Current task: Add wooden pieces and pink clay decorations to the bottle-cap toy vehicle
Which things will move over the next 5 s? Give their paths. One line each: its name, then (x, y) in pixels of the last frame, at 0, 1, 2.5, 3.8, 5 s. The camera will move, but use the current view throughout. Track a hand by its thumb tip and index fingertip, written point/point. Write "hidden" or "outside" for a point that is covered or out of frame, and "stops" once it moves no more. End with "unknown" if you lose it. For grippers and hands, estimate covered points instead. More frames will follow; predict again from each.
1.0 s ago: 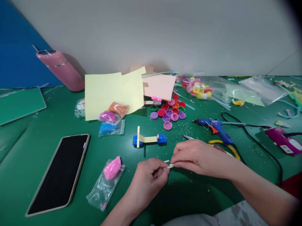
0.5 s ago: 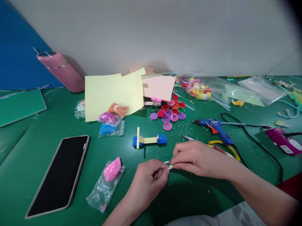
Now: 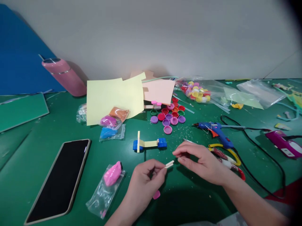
right hand: (179, 160)/(174, 157) (174, 162)/(173, 167) (174, 163)/(177, 171) (175, 170)/(169, 166) (174, 173)/(167, 164)

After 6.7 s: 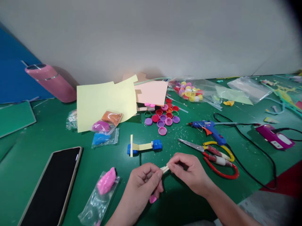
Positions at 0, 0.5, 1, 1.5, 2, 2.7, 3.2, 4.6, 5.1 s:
left hand: (163, 170)/(161, 182) (162, 168)/(161, 180) (163, 170)/(162, 182) (166, 174)/(164, 186) (165, 175)/(163, 187) (166, 174)/(163, 186) (165, 174)/(162, 185) stops
right hand: (168, 166)/(168, 172) (167, 170)/(163, 166) (168, 173)/(163, 162) (168, 176)/(163, 173) (169, 177)/(163, 174) (168, 177)/(162, 174) (166, 175)/(159, 174) (165, 179)/(160, 176) (165, 180)/(159, 177)

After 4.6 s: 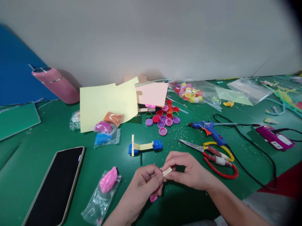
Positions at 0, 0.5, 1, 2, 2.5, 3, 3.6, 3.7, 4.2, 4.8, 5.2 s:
pair of short wooden sticks: (167, 171) (167, 172) (159, 161) (156, 159) (152, 158) (153, 158) stops
blue hot glue gun: (208, 128) (208, 128) (209, 128) (211, 134) (200, 160) (197, 163) (197, 161) (196, 163) (198, 161) (197, 162) (197, 166)
left hand: (165, 173)/(162, 187) (165, 175)/(162, 184) (160, 165)/(160, 172) (156, 165)/(157, 172) (153, 164)/(156, 169) stops
right hand: (166, 177)/(160, 174) (165, 178)/(160, 175) (216, 133)/(217, 129) (216, 141)/(210, 143) (200, 176)/(194, 172) (199, 181)/(196, 182) (197, 180)/(191, 168) (198, 181)/(191, 169) (199, 178)/(192, 168) (198, 179)/(193, 170) (198, 182)/(193, 173)

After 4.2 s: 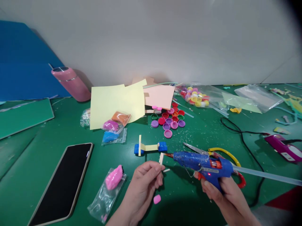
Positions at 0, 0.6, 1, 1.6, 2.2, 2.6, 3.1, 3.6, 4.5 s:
blue hot glue gun: (206, 165) (206, 167) (205, 170) (205, 172) (207, 165) (205, 170) (206, 166) (208, 164) (208, 164)
right hand: (205, 183)/(198, 173) (205, 184)/(199, 175) (205, 187)/(199, 178) (206, 191)/(199, 184) (206, 182)/(200, 174) (206, 187)/(200, 181) (206, 182)/(199, 173) (207, 179)/(200, 171) (207, 179)/(200, 173)

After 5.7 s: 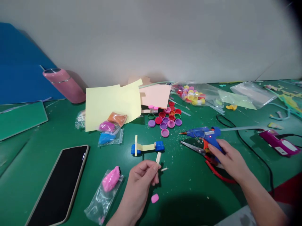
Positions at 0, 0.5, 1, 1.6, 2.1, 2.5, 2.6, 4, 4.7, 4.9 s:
single short wooden stick: (164, 169) (164, 169) (164, 165) (164, 160) stops
right hand: (209, 146)/(209, 147) (192, 151)/(190, 146) (169, 174)/(163, 173) (164, 159)/(165, 156) (162, 160)/(165, 154) (162, 160)/(164, 153) (162, 159)/(164, 153) (161, 162)/(164, 165) (170, 157)/(164, 155) (166, 160)/(162, 158)

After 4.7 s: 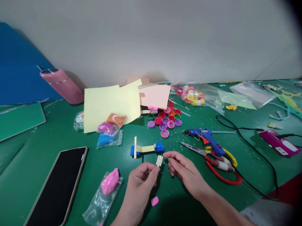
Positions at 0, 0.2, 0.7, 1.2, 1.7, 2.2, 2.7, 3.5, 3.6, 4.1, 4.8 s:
pair of short wooden sticks: (159, 161) (160, 161) (161, 162) (160, 161) (160, 162) (164, 165) stops
single short wooden stick: (161, 162) (162, 162) (164, 162) (162, 162) (162, 163) (166, 166) stops
left hand: (159, 167)/(159, 177) (160, 168)/(159, 179) (162, 170)/(161, 179) (160, 169)/(160, 178) (159, 167)/(158, 178) (163, 172)/(162, 181) stops
right hand: (170, 159)/(164, 157) (166, 162)/(162, 160) (160, 165)/(165, 172) (164, 163)/(166, 175) (171, 159)/(173, 167) (171, 158)/(168, 163) (168, 164)/(171, 173) (169, 168)/(166, 168) (167, 168)/(167, 176) (198, 142)/(196, 145) (187, 149)/(187, 160)

